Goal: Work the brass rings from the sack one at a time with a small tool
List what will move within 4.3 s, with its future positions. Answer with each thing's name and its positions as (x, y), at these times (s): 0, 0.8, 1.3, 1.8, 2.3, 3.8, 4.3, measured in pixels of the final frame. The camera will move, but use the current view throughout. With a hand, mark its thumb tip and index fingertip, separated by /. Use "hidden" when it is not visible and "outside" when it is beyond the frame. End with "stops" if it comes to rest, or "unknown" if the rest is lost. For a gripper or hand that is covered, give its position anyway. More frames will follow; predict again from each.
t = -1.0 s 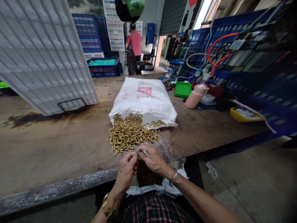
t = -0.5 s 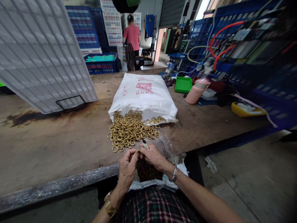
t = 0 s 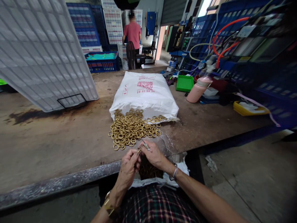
small white-handled blade tool: (146, 146) (142, 150) (134, 145) (144, 138) (146, 139) (149, 143) (147, 149)
handful of brass rings: hidden hidden (130, 166) (130, 156) hidden hidden hidden
brass ring: hidden hidden hidden hidden (137, 144) (143, 149) (141, 149)
left hand: (139, 151)/(138, 156) (139, 154)/(138, 161) (132, 152)/(133, 153) (132, 144)/(132, 146) (134, 142)/(136, 146) (143, 149)/(142, 155) (140, 149)/(138, 155)
right hand: (140, 145)/(140, 150) (145, 152)/(142, 152) (139, 148)/(134, 145) (138, 138)/(138, 142) (138, 141)/(139, 145) (143, 146)/(144, 150) (144, 149)/(144, 154)

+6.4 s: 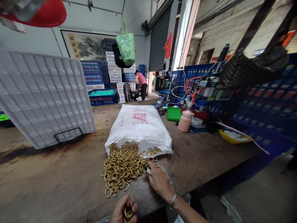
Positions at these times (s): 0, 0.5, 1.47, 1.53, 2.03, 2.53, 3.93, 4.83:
small white-handled blade tool: (149, 171) (153, 170) (141, 185) (140, 181) (141, 176) (142, 179) (144, 188) (143, 178)
left hand: (129, 191)/(127, 205) (130, 192)/(131, 197) (132, 183)/(133, 191) (132, 182)/(133, 190) (131, 183)/(132, 187) (132, 188)/(133, 193) (133, 189)/(133, 198) (134, 194)/(135, 204)
right hand: (151, 173)/(147, 167) (154, 171)/(150, 169) (132, 182)/(137, 190) (133, 180)/(137, 187) (133, 178)/(137, 184) (135, 183)/(137, 188) (139, 187)/(138, 193) (144, 182)/(141, 179)

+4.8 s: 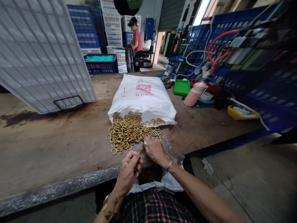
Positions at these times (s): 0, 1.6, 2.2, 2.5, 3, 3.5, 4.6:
small white-handled blade tool: (145, 142) (140, 145) (140, 150) (137, 151) (141, 144) (139, 142) (144, 145)
right hand: (146, 145)/(143, 143) (135, 145)/(137, 153) (138, 150)/(135, 153) (139, 155)/(135, 155) (143, 148)/(140, 147) (141, 144)/(138, 143) (140, 146)/(142, 151)

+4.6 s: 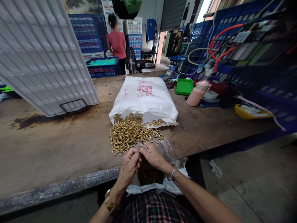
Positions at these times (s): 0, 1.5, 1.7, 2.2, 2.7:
small white-handled blade tool: (144, 146) (145, 155) (146, 153) (159, 143) (157, 145)
brass ring: (139, 150) (143, 157) (145, 156) hidden hidden
left hand: (140, 150)/(139, 155) (144, 154)/(142, 159) (147, 157)/(144, 163) (149, 172)/(149, 173) (148, 172)/(147, 169)
right hand: (140, 147)/(142, 152) (149, 159)/(145, 157) (150, 156)/(146, 154) (159, 144)/(158, 141) (160, 145)/(157, 143)

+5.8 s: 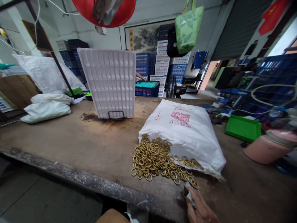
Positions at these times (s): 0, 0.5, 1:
small white-handled blade tool: (190, 198) (192, 191) (176, 194)
right hand: (190, 199)/(186, 188) (180, 183)/(178, 183) (166, 190)/(164, 191)

